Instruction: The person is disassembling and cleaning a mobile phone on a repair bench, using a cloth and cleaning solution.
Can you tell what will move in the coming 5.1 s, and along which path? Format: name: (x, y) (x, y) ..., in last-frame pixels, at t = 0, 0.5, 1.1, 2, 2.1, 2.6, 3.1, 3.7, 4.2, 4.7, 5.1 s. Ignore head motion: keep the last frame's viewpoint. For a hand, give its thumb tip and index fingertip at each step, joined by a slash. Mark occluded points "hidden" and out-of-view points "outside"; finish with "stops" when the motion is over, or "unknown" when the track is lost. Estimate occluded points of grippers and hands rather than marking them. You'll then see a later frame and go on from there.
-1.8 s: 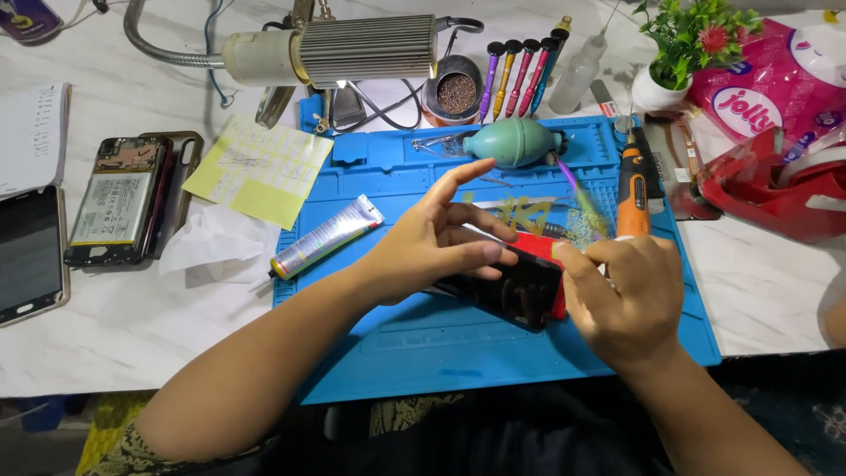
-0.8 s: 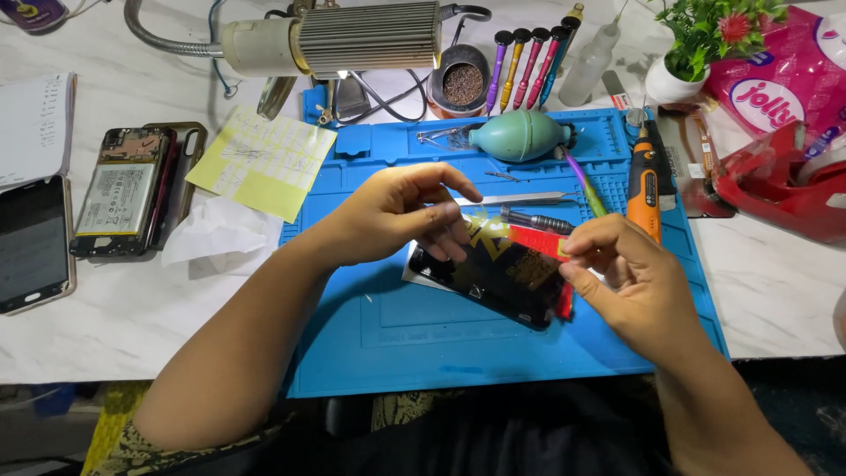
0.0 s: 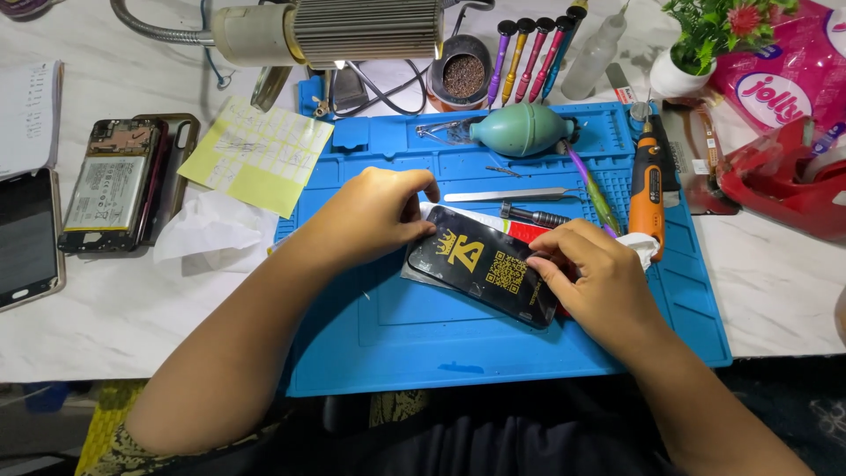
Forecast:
black smartphone: (484, 267) (484, 267) (484, 267) (484, 267) (484, 267) (486, 261) (494, 265) (635, 230) (599, 260) (610, 245) (704, 287)
clear screen film with gold logo: (484, 263) (485, 263) (485, 264) (486, 264) (487, 265) (489, 261) (499, 265) (633, 227) (623, 228) (617, 228) (691, 261)
red and white padded sleeve: (509, 234) (509, 234) (509, 234) (509, 234) (509, 234) (509, 234) (509, 234) (506, 261) (482, 273) (482, 273) (513, 276)
left hand: (430, 226)/(434, 200) (429, 226)/(434, 207) (424, 225)/(431, 207) (422, 226)/(431, 206) (420, 225)/(430, 204) (411, 197)/(423, 180) (410, 186)/(423, 170) (469, 271)/(482, 227) (222, 246)/(213, 212) (95, 355)/(83, 336) (484, 325)/(521, 242)
right hand: (536, 256)/(531, 248) (539, 250)/(533, 246) (549, 250)/(543, 247) (569, 258)/(555, 248) (568, 257)/(556, 248) (521, 300)/(537, 238) (515, 314)/(541, 234) (706, 264)/(594, 206) (636, 240)/(610, 222) (613, 249)/(616, 194) (692, 285)/(698, 228)

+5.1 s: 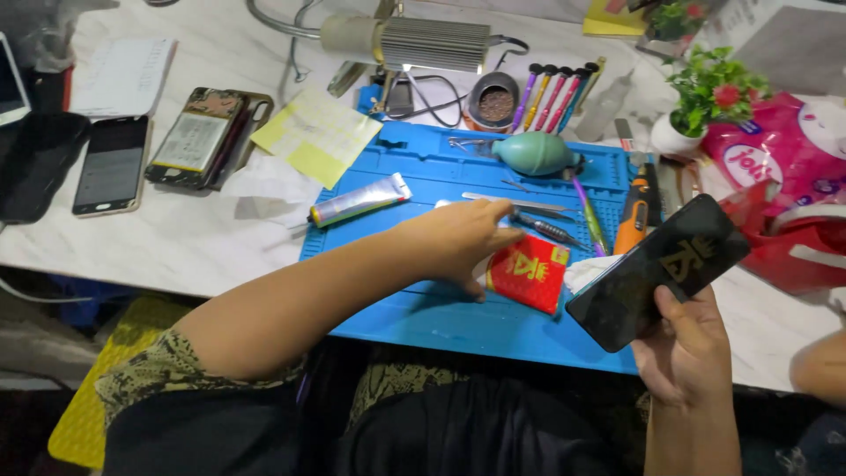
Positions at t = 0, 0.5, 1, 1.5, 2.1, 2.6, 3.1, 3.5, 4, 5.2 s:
black smartphone: (657, 272) (716, 262) (673, 253) (585, 256) (619, 279) (592, 254) (575, 241) (577, 288) (554, 302) (554, 323)
clear screen film with gold logo: (660, 272) (718, 263) (675, 253) (587, 256) hidden hidden (578, 240) (579, 287) (559, 305) (557, 322)
red and white padded sleeve: (509, 264) (513, 254) (494, 231) (475, 238) (523, 242) (522, 245) (455, 241) (448, 229) (447, 219) (468, 208)
crumpled white cleaning cloth: (588, 274) (588, 274) (588, 274) (588, 274) (549, 307) (533, 291) (575, 224) stops
left hand: (478, 304)/(521, 238) (496, 283)/(520, 224) (465, 256)/(493, 188) (422, 249)/(462, 199) (495, 282)/(512, 210) (517, 277)/(504, 277) (463, 283)/(452, 270) (473, 296)/(473, 259) (469, 262)/(477, 289) (494, 309)/(483, 309)
right hand: (658, 290)/(669, 247) (695, 277)/(751, 239) (667, 274)/(673, 225) (594, 267)/(595, 227) (628, 288)/(612, 259) (598, 279)/(586, 248) (592, 252)/(584, 200) (597, 290)/(580, 230) (569, 307)/(551, 249) (565, 340)/(554, 248)

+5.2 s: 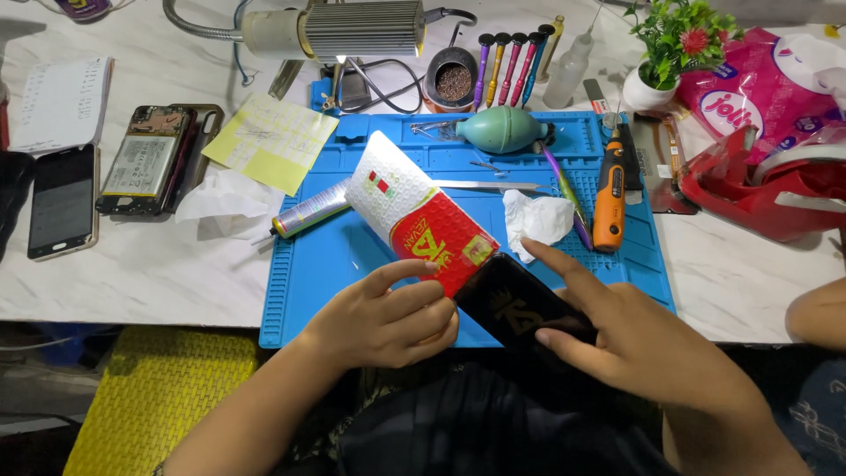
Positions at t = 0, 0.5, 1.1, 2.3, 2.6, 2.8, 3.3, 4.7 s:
black smartphone: (531, 317) (534, 334) (523, 321) (526, 320) (523, 318) (516, 320) (471, 312) hidden
red and white padded sleeve: (418, 216) (416, 231) (392, 217) (399, 229) (396, 228) (399, 239) (443, 170) (447, 227)
left hand: (460, 318)/(448, 320) (458, 326)/(439, 327) (409, 305)/(465, 224) (405, 295)/(469, 234) (401, 284)/(465, 240) (407, 294)/(472, 242) (339, 254)/(196, 122) (419, 279)/(403, 222)
right hand: (541, 338)/(521, 241) (525, 324)/(490, 240) (514, 312)/(478, 237) (518, 311)/(483, 238) (517, 309)/(481, 246) (508, 311)/(478, 239) (489, 297)/(492, 286) (457, 223)/(460, 179)

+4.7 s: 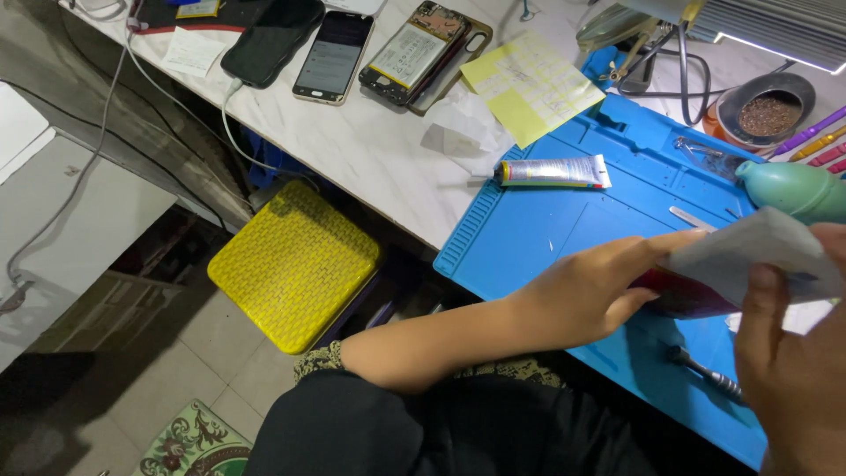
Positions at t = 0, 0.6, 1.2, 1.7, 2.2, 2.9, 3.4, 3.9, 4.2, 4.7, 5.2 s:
red and white padded sleeve: (734, 268) (729, 274) (734, 280) (737, 284) (766, 255) (628, 215) (594, 224) (595, 234) (594, 232) (612, 231) (682, 231)
white charging cable: (227, 103) (227, 103) (238, 87) (183, 94) (265, 106) (432, 250) (495, 297) (545, 282) (545, 279) (546, 278) (540, 272)
left hand: (644, 298)/(690, 238) (439, 138)/(447, 117) (246, 86)/(240, 84) (251, 84)/(249, 90) (264, 107)/(263, 104) (442, 258)/(443, 246) (502, 310)/(492, 291) (547, 294)/(536, 276) (548, 294)/(535, 275) (548, 291)/(537, 274) (544, 286)/(536, 277)
right hand: (747, 270)/(796, 229) (685, 304)/(729, 269) (686, 309)/(730, 279) (684, 309)/(724, 287) (710, 290)/(763, 247) (639, 224)/(609, 220) (612, 241)/(577, 228) (611, 245)/(577, 236) (610, 246)/(578, 230) (623, 249)/(603, 216) (641, 261)/(686, 219)

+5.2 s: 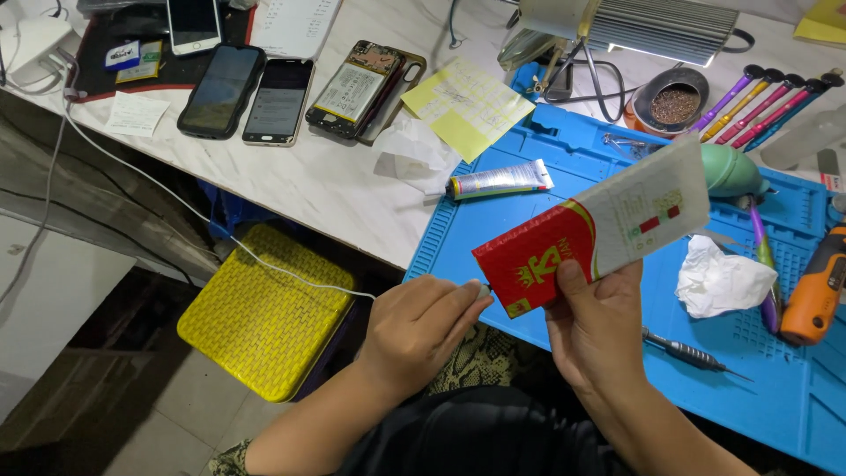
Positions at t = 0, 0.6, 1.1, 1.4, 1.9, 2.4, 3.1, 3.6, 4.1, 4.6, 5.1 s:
red and white padded sleeve: (595, 231) (600, 231) (483, 199) (266, 55) (274, 18) (270, 27) stops
white charging cable: (476, 290) (466, 282) (312, 282) (135, 167) (139, 169) (230, 75) stops
opened phone stacked with its covers: (362, 91) (362, 91) (362, 91) (362, 91) (362, 91) (370, 84) (397, 86) (369, 63) (378, 77) (237, 101) outside
left hand: (487, 300)/(478, 293) (504, 314)/(468, 262) (428, 263)/(383, 188) (260, 132)/(197, 59) (278, 66)/(231, 19) (381, 107)/(351, 39) (404, 128)/(374, 46) (380, 107)/(336, 18) (375, 127)/(334, 30) (263, 164)/(169, 65) outside
right hand: (572, 262)/(607, 217) (563, 263)/(616, 223) (514, 308)/(540, 260) (554, 297)/(571, 251) (551, 293)/(565, 253) (553, 296)/(566, 258) (566, 307)/(575, 273) (549, 315)/(553, 285) (479, 255)/(474, 195) (457, 170)/(464, 154) (455, 168)/(465, 162)

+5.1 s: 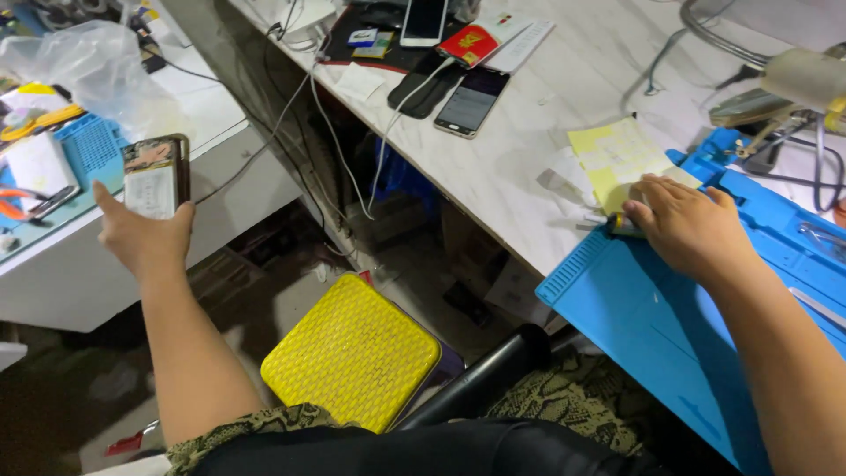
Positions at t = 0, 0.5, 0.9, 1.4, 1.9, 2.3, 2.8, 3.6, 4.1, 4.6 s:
opened phone stacked with its covers: (156, 181) (50, 269) (82, 200) (90, 183) (102, 189) hidden hidden hidden hidden hidden
left hand: (185, 207)/(94, 189) (83, 283)/outside (111, 213)/(17, 211) (117, 193)/(39, 191) (127, 144)/(75, 145) (232, 84)/(147, 127) (456, 74)/(391, 67) (580, 191)/(563, 177) (836, 290)/outside (603, 201)/(638, 179)
right hand: (631, 202)/(637, 201) (631, 208)/(642, 188) (634, 209)/(644, 191) (644, 208)/(646, 221) (631, 224)/(647, 195) (654, 283)/(660, 241) (782, 418)/(814, 382) outside outside outside

